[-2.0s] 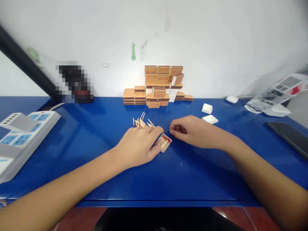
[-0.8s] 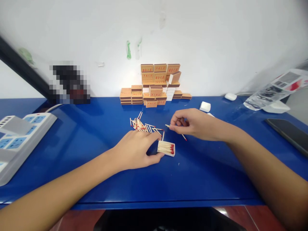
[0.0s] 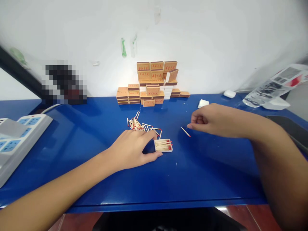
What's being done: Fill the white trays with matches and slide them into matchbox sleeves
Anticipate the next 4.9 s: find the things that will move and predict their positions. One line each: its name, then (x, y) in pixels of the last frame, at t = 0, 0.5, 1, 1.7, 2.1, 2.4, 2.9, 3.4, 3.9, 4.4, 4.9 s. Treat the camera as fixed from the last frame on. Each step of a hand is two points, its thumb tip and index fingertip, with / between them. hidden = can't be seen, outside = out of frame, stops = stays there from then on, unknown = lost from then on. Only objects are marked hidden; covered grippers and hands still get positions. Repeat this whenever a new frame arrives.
white matchbox tray: (164, 146) (163, 146) (163, 146) (164, 148) (164, 149) (162, 145) (165, 150) (161, 145) (166, 153) (163, 146) (164, 150)
red-tipped wooden match: (186, 132) (170, 135) (164, 143) hidden hidden hidden hidden hidden hidden hidden hidden
left hand: (160, 152)/(154, 140) (160, 153)/(154, 142) (160, 153)/(154, 142) (160, 155)/(154, 143) (160, 156)/(154, 144) (159, 152)/(152, 143) (160, 158)/(153, 146) (159, 152)/(151, 142) (163, 163)/(152, 152) (160, 155)/(152, 144) (161, 157)/(153, 145)
right hand: (187, 129)/(197, 131) (174, 137)/(177, 138) (170, 141)/(172, 144) (166, 134)/(165, 136) (166, 135)/(167, 136) (166, 139)/(170, 141) (161, 128)/(161, 129) (166, 142)/(169, 144) (155, 131)/(158, 130) (165, 135)/(169, 137) (167, 131)/(169, 133)

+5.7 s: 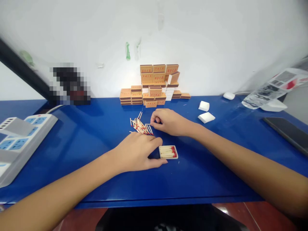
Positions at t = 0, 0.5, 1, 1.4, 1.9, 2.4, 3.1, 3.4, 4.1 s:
white matchbox tray: (168, 152) (168, 150) (173, 162) (166, 148) (164, 145) (165, 144) (165, 144) (164, 144) (166, 146)
left hand: (164, 160)/(155, 151) (165, 159)/(156, 149) (169, 170)/(157, 159) (163, 155)/(154, 145) (161, 151)/(152, 144) (163, 151)/(156, 142) stops
right hand: (154, 123)/(155, 124) (166, 134)/(167, 136) (151, 130)/(153, 132) (163, 127)/(164, 128) (167, 143)/(171, 144) (168, 126)/(170, 128) (172, 142)/(173, 141) (173, 143)/(173, 145) (164, 121)/(165, 121)

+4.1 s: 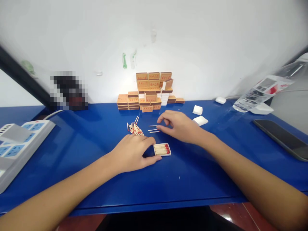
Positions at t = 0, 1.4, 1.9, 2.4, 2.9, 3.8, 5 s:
white matchbox tray: (162, 150) (160, 147) (161, 149) (157, 140) (156, 140) (165, 125) (164, 120)
orange matchbox sleeve: (180, 100) (185, 100) (187, 102) (194, 97) (172, 118) (149, 125) (148, 121)
left hand: (159, 156)/(153, 146) (158, 152)/(154, 137) (162, 154)/(160, 143) (158, 145)/(155, 138) (160, 146)/(157, 126) (148, 132)/(148, 119) (149, 129)/(146, 117)
right hand: (160, 125)/(161, 125) (183, 103)/(187, 100) (186, 106)/(190, 101) (192, 101)/(196, 96) (172, 126)/(173, 117) (170, 131)/(166, 122) (168, 122)/(163, 117)

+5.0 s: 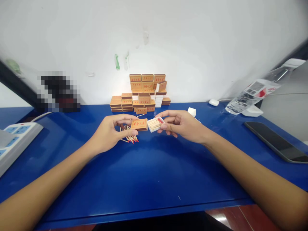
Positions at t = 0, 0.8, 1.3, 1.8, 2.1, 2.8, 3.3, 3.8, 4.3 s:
orange matchbox sleeve: (139, 124) (140, 123) (144, 125) (134, 111) (113, 97) (116, 96) stops
white matchbox tray: (195, 123) (195, 123) (195, 123) (195, 123) (195, 123) (194, 123) (157, 149) (156, 161) (154, 160)
left hand: (140, 132)/(138, 120) (141, 132)/(138, 119) (144, 133)/(140, 120) (132, 117)/(128, 107) (113, 100)/(110, 95) (115, 98)/(110, 94) (152, 160)/(145, 142) (153, 172)/(148, 160) (150, 169)/(146, 159)
right hand: (159, 126)/(155, 120) (158, 121)/(156, 115) (153, 125)/(150, 115) (158, 120)/(157, 102) (163, 115)/(160, 111) (193, 121)/(190, 115) (162, 156)/(158, 145) (137, 121)/(132, 119) (141, 123)/(140, 124)

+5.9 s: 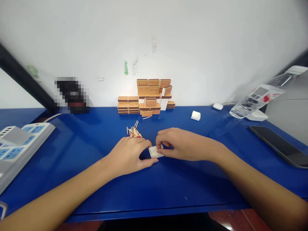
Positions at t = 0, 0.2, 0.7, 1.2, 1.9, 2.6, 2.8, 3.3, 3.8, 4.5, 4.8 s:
white matchbox tray: (155, 151) (157, 152) (157, 152) (153, 151) (156, 152) (160, 155) (160, 154) (159, 155) (163, 158) stops
left hand: (155, 159)/(150, 151) (155, 159)/(151, 150) (155, 159)/(151, 150) (154, 157)/(149, 149) (159, 165)/(146, 154) (160, 167)/(150, 160) (159, 163)/(151, 147) (157, 162)/(151, 145) (162, 167)/(155, 151) (158, 163)/(153, 154) (159, 164)/(154, 155)
right hand: (161, 152)/(162, 154) (158, 141)/(160, 144) (150, 118)/(149, 118) (161, 149)/(163, 150) (141, 127)/(135, 125) (157, 132)/(160, 133) (164, 144)/(167, 146) (162, 144)/(170, 150) (158, 134)/(162, 138) (163, 143)/(165, 144) (163, 147)/(165, 149)

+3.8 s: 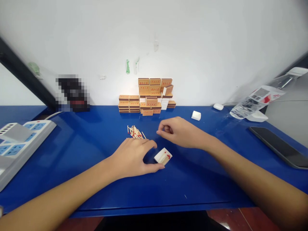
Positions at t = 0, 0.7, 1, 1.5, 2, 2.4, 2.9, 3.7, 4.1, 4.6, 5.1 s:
left hand: (162, 165)/(155, 149) (158, 162)/(153, 152) (159, 163)/(154, 153) (157, 162)/(151, 154) (158, 163)/(150, 155) (160, 169)/(153, 160) (159, 167)/(153, 159) (157, 160)/(153, 151) (155, 152)/(154, 150) (157, 150)/(156, 150) (160, 159)/(156, 149)
right hand: (158, 133)/(163, 137) (163, 142)/(165, 143) (164, 145)/(165, 148) (168, 154)/(169, 155) (164, 153)/(166, 155) (136, 130)/(142, 132) (152, 133)/(154, 133) (161, 154)/(165, 153) (165, 146)/(165, 146) (167, 142)/(166, 145) (167, 152)/(167, 154)

